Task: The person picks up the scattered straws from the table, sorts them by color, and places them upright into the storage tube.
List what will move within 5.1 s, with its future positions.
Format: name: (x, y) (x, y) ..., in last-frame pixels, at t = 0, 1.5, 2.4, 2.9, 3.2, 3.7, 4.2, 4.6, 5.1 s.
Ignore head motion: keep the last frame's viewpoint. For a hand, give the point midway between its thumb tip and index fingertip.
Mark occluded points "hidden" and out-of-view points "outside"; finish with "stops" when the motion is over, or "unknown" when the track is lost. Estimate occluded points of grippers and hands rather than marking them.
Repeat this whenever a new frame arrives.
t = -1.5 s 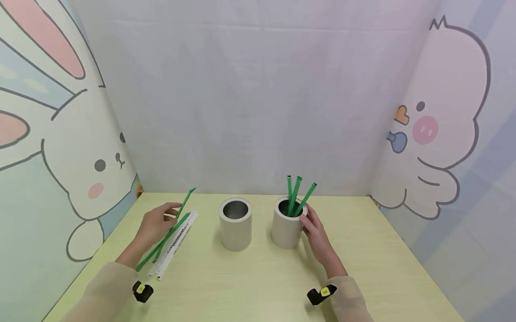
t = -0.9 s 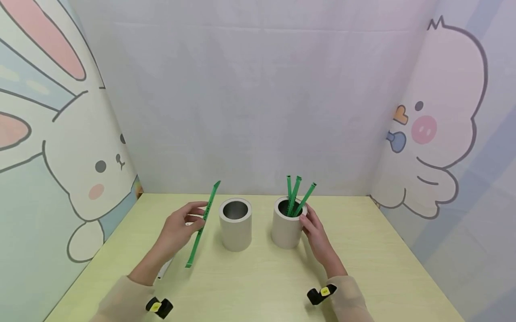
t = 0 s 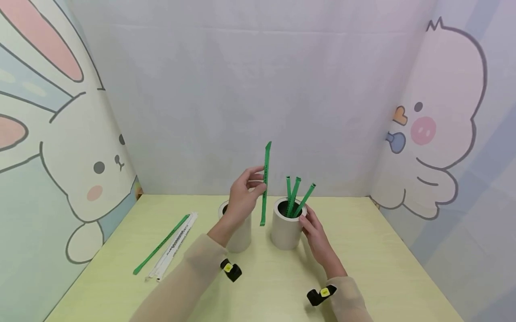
green wrapped straw: (266, 183) (283, 198) (283, 204) stops
green wrapped straw: (162, 243) (162, 243) (162, 243) (162, 243) (162, 243) (162, 243) (162, 239) (168, 231) (183, 226)
left hand: (265, 177) (281, 186) (209, 198) (175, 222) (167, 233) (163, 237) (161, 232) (169, 225) (182, 220)

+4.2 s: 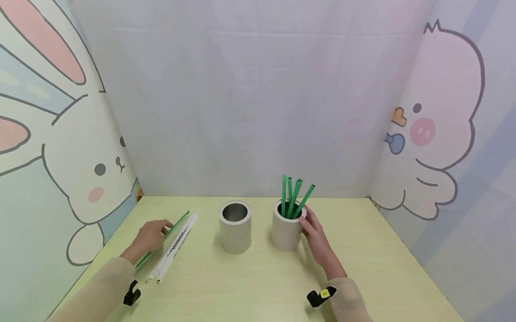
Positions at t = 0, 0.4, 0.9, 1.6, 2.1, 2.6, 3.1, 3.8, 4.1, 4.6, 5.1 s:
green wrapped straw: (163, 240) (169, 232) (184, 227) (222, 216) (255, 194) (273, 174) (282, 175) (287, 191) (288, 204) stops
left hand: (161, 234) (169, 226) (183, 221) (221, 212) (255, 189) (272, 170) (281, 170) (287, 189) (285, 189) (266, 182) (222, 181)

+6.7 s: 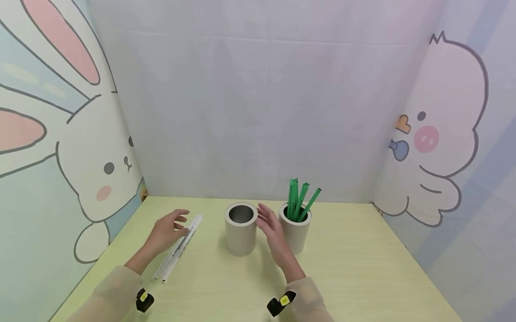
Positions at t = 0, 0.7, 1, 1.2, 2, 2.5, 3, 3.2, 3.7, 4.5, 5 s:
white wrapped straw: (182, 248) (182, 248) (182, 248) (183, 248) (185, 248) (186, 248) (196, 228) (198, 219) (209, 200) (232, 174) (236, 184)
left hand: (186, 225) (184, 238) (184, 241) (185, 243) (187, 246) (188, 242) (194, 223) (195, 215) (206, 196) (230, 172) (234, 182)

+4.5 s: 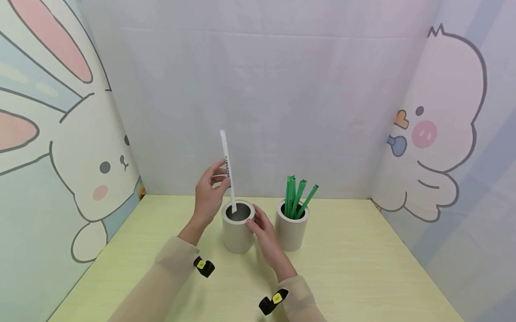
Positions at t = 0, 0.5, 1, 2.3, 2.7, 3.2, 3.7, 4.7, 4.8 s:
white wrapped straw: (228, 172) (233, 182) (231, 188) (237, 207) stops
white wrapped straw: hidden (178, 245) (178, 245) (178, 245) (180, 244) (183, 243) (188, 242) (202, 205) (204, 200)
left hand: (226, 170) (230, 180) (227, 187) (183, 236) (179, 238) (182, 241) (185, 239) (199, 204) (200, 200)

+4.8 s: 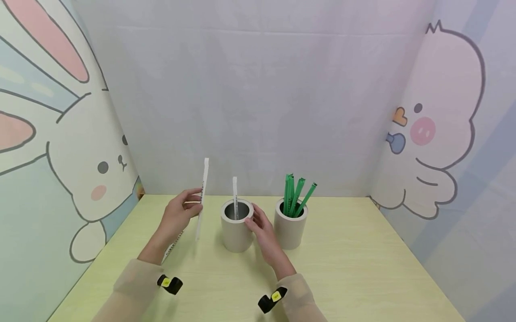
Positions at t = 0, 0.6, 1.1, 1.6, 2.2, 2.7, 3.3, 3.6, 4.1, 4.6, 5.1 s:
white wrapped straw: (202, 199) (208, 175) (215, 174) (221, 184) (238, 205) stops
white wrapped straw: hidden hidden hidden (172, 245) (172, 245) (172, 245) (172, 245) (172, 245) (174, 245) (178, 242) (188, 226)
left hand: (198, 199) (206, 178) (214, 176) (218, 185) (209, 187) (187, 196) (177, 229) (176, 235) (177, 239) (179, 235) (187, 218)

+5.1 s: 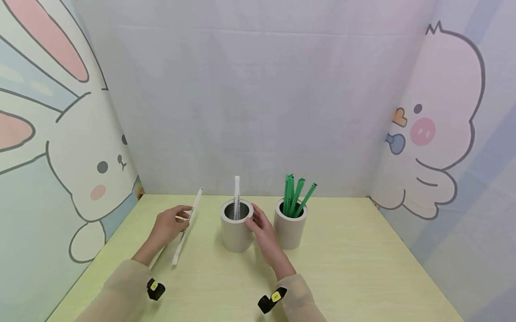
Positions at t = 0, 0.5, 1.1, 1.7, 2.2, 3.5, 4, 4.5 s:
white wrapped straw: (188, 226) (198, 207) (213, 180) (221, 179) (224, 186) (234, 205) stops
left hand: (187, 218) (194, 199) (208, 176) (217, 175) (221, 182) (186, 211) (162, 236) (161, 243)

